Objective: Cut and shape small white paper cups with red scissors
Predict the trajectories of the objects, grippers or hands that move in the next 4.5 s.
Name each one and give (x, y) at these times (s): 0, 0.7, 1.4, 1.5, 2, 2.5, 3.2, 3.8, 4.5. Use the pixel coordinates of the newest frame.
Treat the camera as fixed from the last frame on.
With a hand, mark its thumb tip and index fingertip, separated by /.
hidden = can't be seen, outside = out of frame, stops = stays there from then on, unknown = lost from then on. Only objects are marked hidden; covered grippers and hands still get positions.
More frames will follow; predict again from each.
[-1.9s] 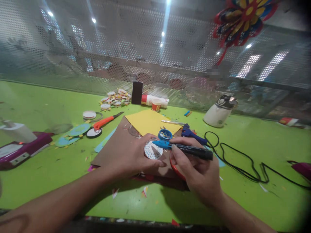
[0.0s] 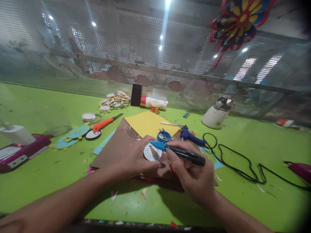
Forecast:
black marker with blue tip: (178, 152) (177, 151) (180, 151) (182, 152) (179, 150) (177, 152) (181, 150) (178, 151) (186, 152)
right hand: (170, 153)/(167, 147) (169, 151)/(167, 145) (171, 153)/(170, 146) (172, 152)/(171, 146) (170, 151)/(170, 147) (169, 153)/(167, 149) (171, 151)/(170, 146) (169, 152)/(169, 148) (174, 151)/(174, 145)

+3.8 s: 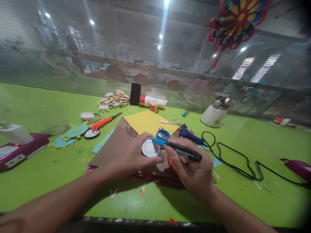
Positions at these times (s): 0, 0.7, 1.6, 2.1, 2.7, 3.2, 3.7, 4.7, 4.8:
black marker with blue tip: (177, 149) (184, 149) (174, 151) (174, 151) (175, 151) (176, 150) stops

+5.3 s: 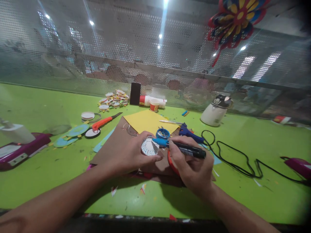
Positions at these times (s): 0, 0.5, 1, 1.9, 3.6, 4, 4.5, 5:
small white paper cup with clock face: (150, 147) (150, 147) (151, 149) (150, 147) (146, 142) (147, 144) stops
black marker with blue tip: (179, 147) (177, 147) (174, 150) (181, 150) (186, 122) (172, 126) (171, 129) (189, 120)
right hand: (170, 147)/(170, 142) (168, 147)/(168, 143) (165, 150)/(163, 147) (169, 148)/(170, 147) (184, 119)/(178, 124) (166, 122)/(166, 122) (163, 127)/(164, 128) (190, 111)/(191, 122)

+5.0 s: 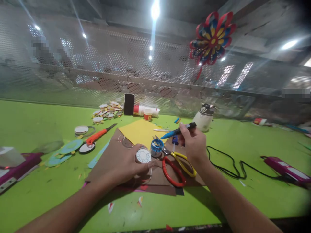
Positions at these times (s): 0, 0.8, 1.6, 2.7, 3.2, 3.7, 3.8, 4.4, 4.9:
black marker with blue tip: (178, 131) (169, 140) (172, 143) (170, 144) (167, 147) (166, 147) (166, 147) (164, 151) (172, 146)
left hand: (158, 162)/(149, 155) (158, 168)/(152, 154) (156, 167)/(152, 155) (155, 167)/(152, 154) (157, 167)/(152, 154) (158, 168)/(152, 155) (158, 167)/(152, 155) (151, 170)/(151, 158) (156, 168)/(152, 156)
right hand: (179, 123)/(181, 132) (171, 132)/(168, 139) (173, 136)/(169, 142) (166, 141)/(167, 142) (162, 146)/(163, 146) (161, 146)/(162, 147) (162, 146)/(162, 149) (158, 152)/(159, 151) (166, 147)/(168, 149)

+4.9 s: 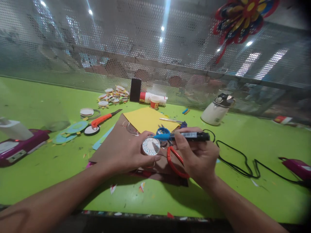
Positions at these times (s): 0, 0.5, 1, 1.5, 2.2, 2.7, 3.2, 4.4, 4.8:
black marker with blue tip: (182, 136) (177, 138) (176, 138) (187, 135) (183, 134) (179, 135) (182, 135) (174, 138) (173, 138)
left hand: (161, 157)/(157, 144) (161, 157)/(157, 142) (160, 158)/(157, 142) (160, 157)/(156, 142) (160, 154)/(155, 139) (161, 156)/(152, 139) (160, 156)/(153, 138) (162, 152)/(156, 142) (163, 153)/(156, 143)
right hand: (175, 135)/(177, 138) (170, 137)/(173, 137) (169, 137)/(172, 138) (178, 133)/(181, 139) (176, 132)/(176, 134) (172, 135)/(172, 133) (175, 137)/(174, 132) (169, 140)/(168, 136) (168, 140)/(167, 135)

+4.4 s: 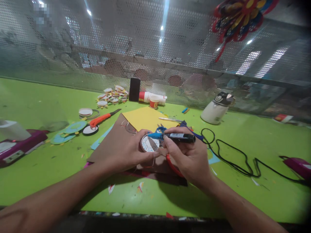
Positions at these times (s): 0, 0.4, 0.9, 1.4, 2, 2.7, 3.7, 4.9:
right hand: (167, 139)/(166, 135) (166, 139)/(165, 134) (163, 141)/(164, 137) (166, 139)/(167, 137) (165, 141)/(167, 139) (166, 139)/(171, 142) (166, 136)/(170, 137) (170, 137)/(171, 135)

